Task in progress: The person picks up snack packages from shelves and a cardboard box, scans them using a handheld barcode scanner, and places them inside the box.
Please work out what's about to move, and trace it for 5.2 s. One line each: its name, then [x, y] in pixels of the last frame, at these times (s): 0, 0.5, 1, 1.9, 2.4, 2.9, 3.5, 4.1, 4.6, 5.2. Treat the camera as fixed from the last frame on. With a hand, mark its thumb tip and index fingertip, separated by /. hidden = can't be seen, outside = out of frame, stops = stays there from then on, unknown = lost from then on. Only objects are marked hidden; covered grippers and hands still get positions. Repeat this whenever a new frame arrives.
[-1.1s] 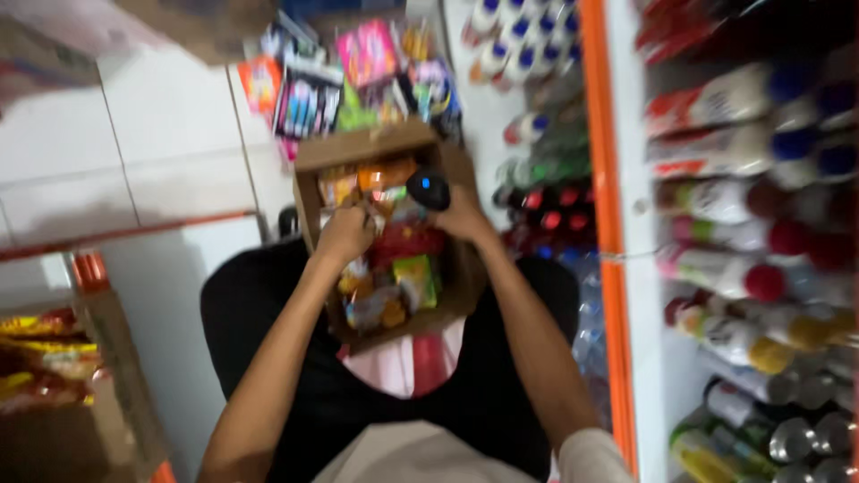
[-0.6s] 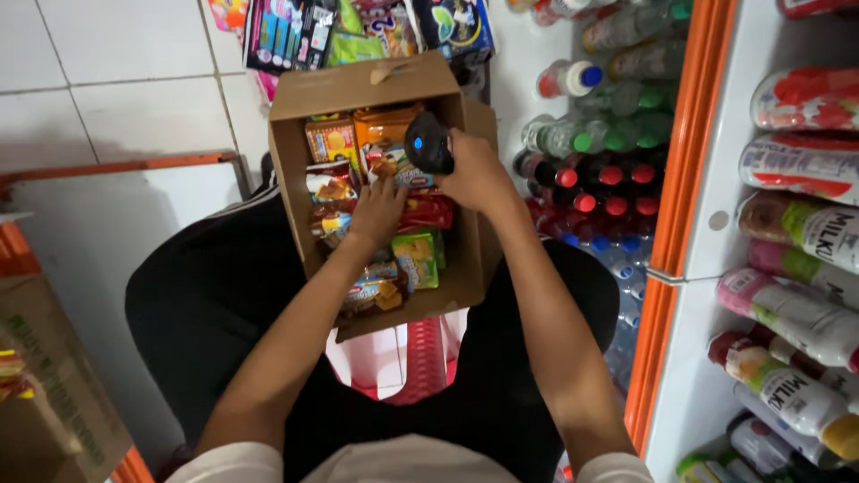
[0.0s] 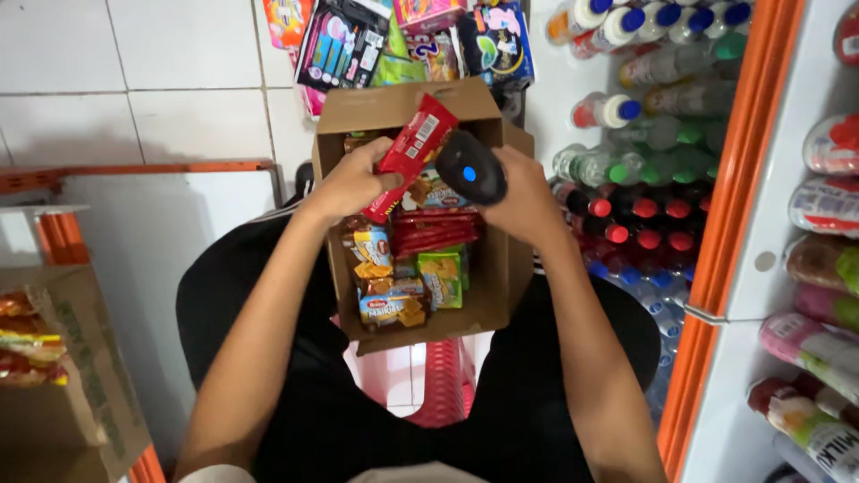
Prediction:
black handheld barcode scanner: [471, 168] [480, 171] [539, 150] [608, 180] outside [599, 175] [510, 202] [515, 201] [528, 175] [480, 200]
red Ritz cracker pack: [409, 157] [422, 154] [433, 175] [503, 73] hidden hidden hidden hidden hidden hidden
red Ritz cracker pack: hidden hidden hidden hidden hidden hidden hidden hidden [442, 200] [414, 186]
left hand: [405, 181]/[412, 159] [410, 182]/[415, 158] [431, 197]/[457, 172] [464, 103]/[472, 73] unknown
right hand: [473, 193]/[485, 169] [472, 194]/[482, 160] [510, 170]/[511, 149] [584, 173]/[592, 145] outside [564, 206]/[575, 183] [505, 227]/[524, 208] [507, 224]/[522, 203] [511, 203]/[526, 190] [476, 226]/[489, 204]

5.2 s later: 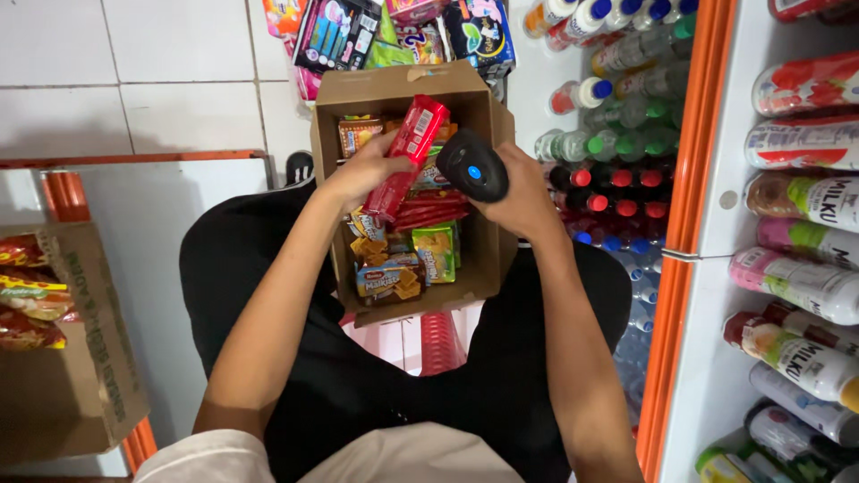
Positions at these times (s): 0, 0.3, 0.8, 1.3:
black handheld barcode scanner: [472, 166] [476, 154] [466, 136] [513, 174]
red Ritz cracker pack: [405, 157] [409, 155] [399, 215] [376, 207]
left hand: [413, 165]/[422, 137] [426, 170]/[426, 139] [411, 201]/[431, 208] [330, 236]/[331, 208]
right hand: [468, 193]/[481, 170] [471, 180]/[485, 150] [448, 172]/[458, 131] [466, 198]/[479, 164]

